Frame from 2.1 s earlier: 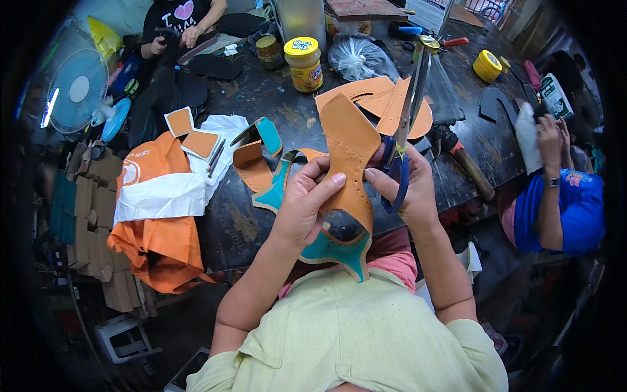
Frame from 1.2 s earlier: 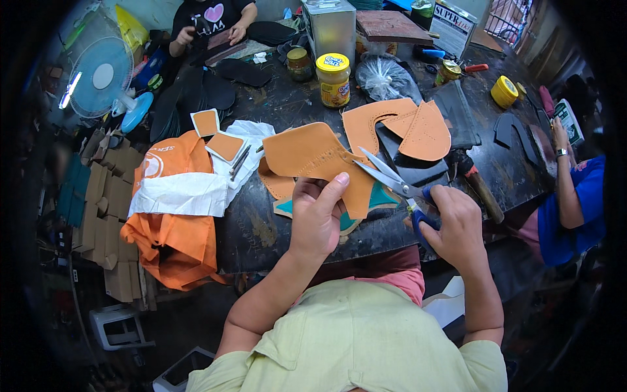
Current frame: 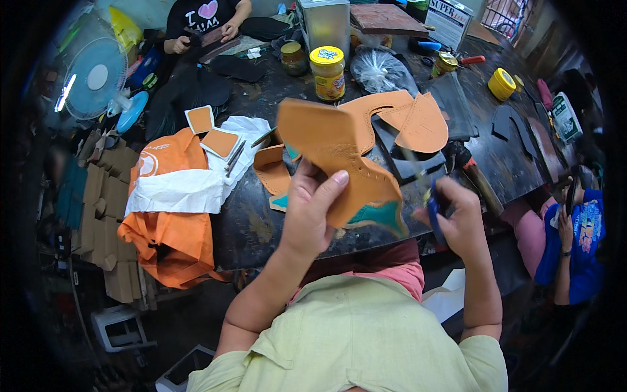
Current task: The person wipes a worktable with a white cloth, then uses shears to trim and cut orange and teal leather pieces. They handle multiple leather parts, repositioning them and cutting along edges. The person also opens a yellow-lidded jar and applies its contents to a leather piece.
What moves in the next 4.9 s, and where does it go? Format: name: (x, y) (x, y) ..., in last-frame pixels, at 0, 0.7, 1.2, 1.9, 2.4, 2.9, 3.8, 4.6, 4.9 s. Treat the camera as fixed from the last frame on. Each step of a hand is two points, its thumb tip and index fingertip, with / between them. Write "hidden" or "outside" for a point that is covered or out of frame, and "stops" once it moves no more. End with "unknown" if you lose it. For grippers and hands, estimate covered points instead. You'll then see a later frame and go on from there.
blue-handled shears: (427, 188) (384, 199) (418, 163) (417, 169) (422, 181) (424, 181) (407, 215) (399, 146) (459, 138)
orange leather sandal upper with teal lining: (351, 171) (343, 162) (355, 168) (347, 155) (353, 157) (353, 158) (338, 137) (245, 180) (246, 174)
orange leather sandal upper with teal lining: (280, 202) (280, 202) (280, 202) (280, 202) (280, 202) (280, 202) (280, 202) (325, 144) (360, 117)
left hand: (342, 174)/(342, 150) (326, 142)/(323, 123) (337, 140)/(338, 122) (349, 159)/(347, 142) (353, 153)/(347, 139) (354, 156)/(348, 140) (334, 131)/(327, 114) (243, 208)/(239, 192) (242, 164)/(234, 140)
right hand: (413, 217)/(428, 195) (391, 227)/(379, 233) (378, 212)/(393, 187) (415, 188)/(410, 194) (445, 211)/(452, 184) (451, 210)/(455, 185) (412, 248)/(432, 233) (384, 153)/(394, 137) (414, 143)/(429, 135)

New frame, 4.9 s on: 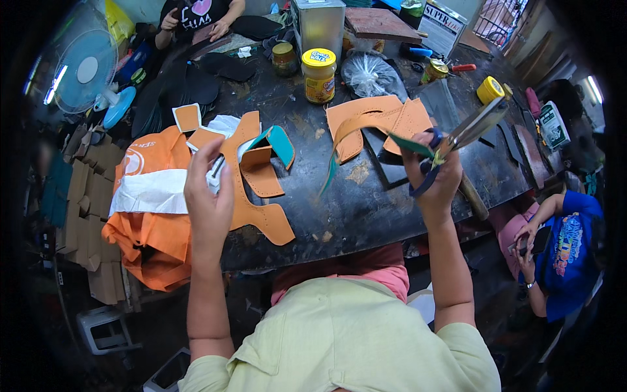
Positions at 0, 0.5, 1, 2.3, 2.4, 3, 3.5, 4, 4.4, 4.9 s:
blue-handled shears: (449, 145) (431, 170) (406, 178) (384, 165) (377, 183) (378, 195) (378, 195) (373, 192) (404, 208) (427, 187)
orange leather sandal upper with teal lining: (361, 123) (355, 161) (351, 168) (284, 176) (282, 177) (372, 251) (293, 179) (265, 145) (261, 157) (261, 157)
left hand: (230, 165)/(223, 140) (350, 163)/(341, 120) (348, 167)/(339, 117) (288, 142)/(291, 153) (283, 146)/(288, 157) (378, 249)/(394, 237) (263, 189)/(287, 169) (286, 141)/(286, 117) (309, 108)/(305, 88) (324, 207)/(329, 189)
right hand: (404, 148)/(419, 141) (411, 193)/(426, 175) (419, 207)/(437, 189) (393, 191)/(404, 178) (388, 204)/(397, 189) (388, 133)/(406, 96) (389, 189)/(396, 161) (385, 215)/(387, 191) (404, 223)/(406, 206) (435, 198)/(438, 192)

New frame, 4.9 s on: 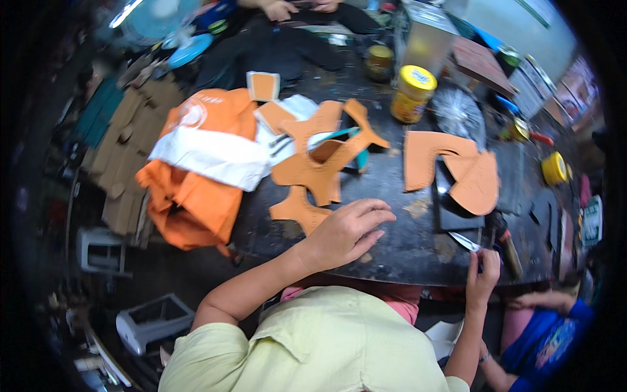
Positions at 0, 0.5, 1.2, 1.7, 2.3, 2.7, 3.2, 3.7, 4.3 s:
blue-handled shears: (476, 250) (463, 254) stops
orange leather sandal upper with teal lining: (335, 160) (335, 160) (335, 160) (335, 160) (335, 160) (335, 160) (337, 149) (319, 125) (315, 136)
yellow jar lid: (418, 78) (418, 78) (418, 78) (412, 75) (408, 92) (520, 24) (419, 201) (420, 209) (420, 209)
glass glue jar with yellow label: (409, 101) (409, 101) (409, 101) (407, 104) (409, 114) (414, 106) (407, 112) stops
left hand: (378, 232)/(389, 217) (206, 181)/(199, 164) (297, 181)/(295, 161) (417, 140)/(389, 103) (429, 128)/(407, 97) (426, 127)/(396, 88) (348, 159)/(342, 131) (323, 130)/(324, 112) (341, 167)/(342, 147)
right hand: (473, 256)/(478, 251) (413, 248)/(416, 246) (464, 234)/(472, 224) (393, 77)/(411, 69) (402, 98)/(410, 83) (550, 52)/(545, 36) (415, 212)/(437, 189) (408, 120)/(421, 93) (384, 152)/(394, 122)

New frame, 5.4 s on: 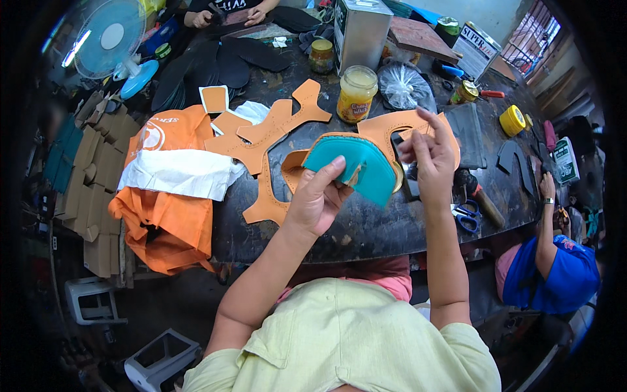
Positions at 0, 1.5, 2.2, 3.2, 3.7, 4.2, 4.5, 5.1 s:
curled orange and teal leather piece: (343, 165) (342, 151) (331, 154) (300, 155) (303, 165) (317, 174) (321, 152) (319, 163)
left hand: (334, 157)/(343, 147) (318, 154)/(337, 146) (310, 155)/(329, 147) (283, 159)/(274, 138) (293, 167)/(282, 140) (308, 170)/(313, 146) (303, 160)/(305, 137) (309, 158)/(327, 144)
right hand: (402, 140)/(414, 109) (369, 182)/(351, 166) (361, 190)/(348, 158) (357, 116)/(370, 88) (369, 99)/(377, 85) (345, 192)/(328, 164) (349, 189)/(359, 135) (365, 185)/(346, 149)

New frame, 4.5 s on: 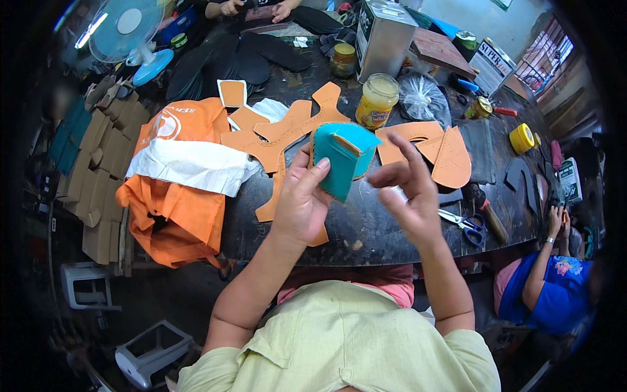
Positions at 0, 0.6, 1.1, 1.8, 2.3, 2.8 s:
curled orange and teal leather piece: (343, 157) (341, 167) (342, 165) (345, 170) (324, 160) (338, 155)
yellow jar lid: (396, 194) (396, 194) (396, 194) (396, 194) (401, 191) (417, 123)
left hand: (326, 163)/(328, 140) (333, 161)/(349, 149) (333, 160)/(351, 153) (328, 160)/(345, 152) (313, 144)/(313, 135) (344, 116)/(333, 88)
right hand: (370, 196)/(384, 144) (385, 193)/(372, 156) (383, 190)/(361, 171) (387, 192)/(366, 167) (398, 205)/(400, 154) (411, 134)/(421, 96)

